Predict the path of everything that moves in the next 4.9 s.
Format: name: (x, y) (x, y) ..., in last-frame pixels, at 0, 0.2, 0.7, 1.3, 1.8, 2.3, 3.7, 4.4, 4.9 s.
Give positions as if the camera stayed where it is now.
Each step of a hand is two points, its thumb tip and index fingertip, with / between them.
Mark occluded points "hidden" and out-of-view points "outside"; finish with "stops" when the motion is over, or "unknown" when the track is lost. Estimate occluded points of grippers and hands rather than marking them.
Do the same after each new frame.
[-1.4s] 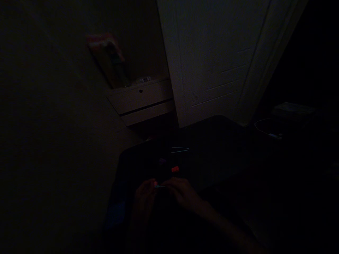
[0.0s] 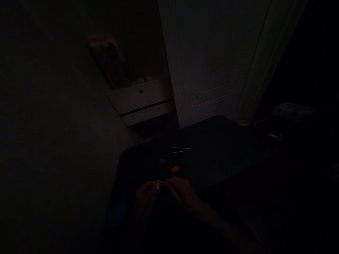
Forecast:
left hand: (161, 184)/(158, 184) (161, 184)/(157, 183) (161, 183)/(160, 184) (164, 185)/(164, 186) (164, 186)/(166, 185) (164, 185)/(165, 186) (162, 184)/(163, 184) (160, 182)/(160, 181) (160, 183)/(159, 182)
right hand: (166, 185)/(162, 186) (166, 183)/(162, 184) (163, 188)/(160, 184) (162, 191)/(160, 185) (164, 189)/(161, 185) (164, 190)/(160, 181) (163, 185)/(160, 180) (167, 184)/(161, 181) (167, 185)/(159, 186)

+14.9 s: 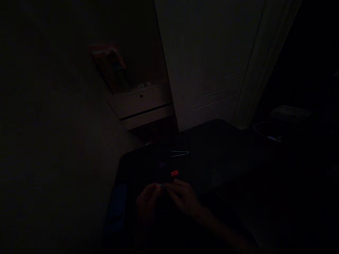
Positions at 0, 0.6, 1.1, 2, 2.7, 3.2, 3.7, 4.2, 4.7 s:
right hand: (167, 189)/(160, 187) (167, 194)/(162, 195) (168, 187)/(162, 187) (167, 191)/(165, 196) (169, 191)/(165, 194) (168, 190)/(162, 189) (168, 194)/(167, 200) (168, 188)/(164, 191) (168, 191)/(162, 191)

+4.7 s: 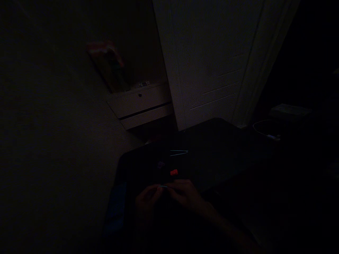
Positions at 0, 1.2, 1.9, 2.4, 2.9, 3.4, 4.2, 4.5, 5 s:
right hand: (168, 190)/(162, 190) (168, 189)/(162, 189) (169, 193)/(171, 201) (169, 184)/(166, 189) (168, 189)/(163, 190) (169, 190)/(164, 191) (168, 192)/(167, 197) stops

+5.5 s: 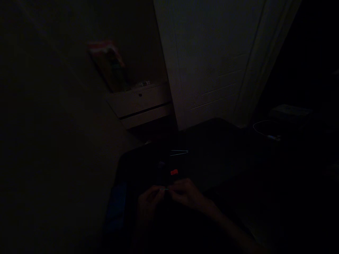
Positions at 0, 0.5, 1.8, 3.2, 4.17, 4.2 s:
right hand: (168, 192)/(167, 198) (170, 190)/(168, 194) (170, 187)/(167, 188) (169, 191)/(169, 197) stops

